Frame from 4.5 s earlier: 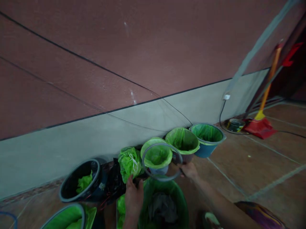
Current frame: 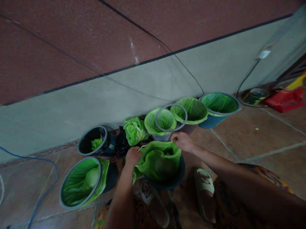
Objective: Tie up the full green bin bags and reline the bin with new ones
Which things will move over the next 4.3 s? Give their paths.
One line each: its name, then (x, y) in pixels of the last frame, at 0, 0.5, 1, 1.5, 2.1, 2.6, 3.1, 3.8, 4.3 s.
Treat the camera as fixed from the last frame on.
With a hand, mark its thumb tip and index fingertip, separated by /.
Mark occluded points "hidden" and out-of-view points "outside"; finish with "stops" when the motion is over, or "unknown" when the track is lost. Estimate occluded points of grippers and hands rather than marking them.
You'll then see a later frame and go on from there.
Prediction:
left hand: (139, 154)/(141, 155) (149, 158)/(147, 153) (145, 159)/(143, 155) (143, 165)/(143, 161) (143, 156)/(146, 155) (145, 147)/(146, 148) (144, 141)/(146, 139) (153, 135)/(156, 132) (161, 145)/(164, 149)
right hand: (176, 142)/(170, 143) (173, 142)/(170, 141) (171, 165)/(166, 158) (171, 164)/(172, 166) (171, 160)/(169, 161) (169, 147)/(165, 149) (164, 134)/(163, 141) (154, 149)/(159, 154) (164, 134)/(168, 139)

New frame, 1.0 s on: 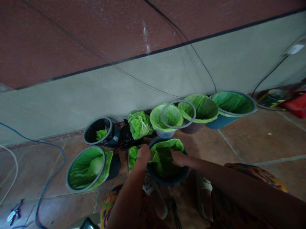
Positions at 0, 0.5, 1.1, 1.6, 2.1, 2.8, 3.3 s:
left hand: (149, 153)/(147, 149) (147, 158)/(146, 155) (147, 150)/(150, 150) (150, 142)/(151, 143) (152, 135)/(153, 133) (161, 130)/(163, 128) (167, 141)/(170, 145)
right hand: (174, 162)/(169, 154) (174, 160)/(175, 162) (176, 157)/(174, 158) (175, 144)/(170, 146) (172, 130)/(170, 137) (161, 144)/(165, 149) (173, 129)/(175, 135)

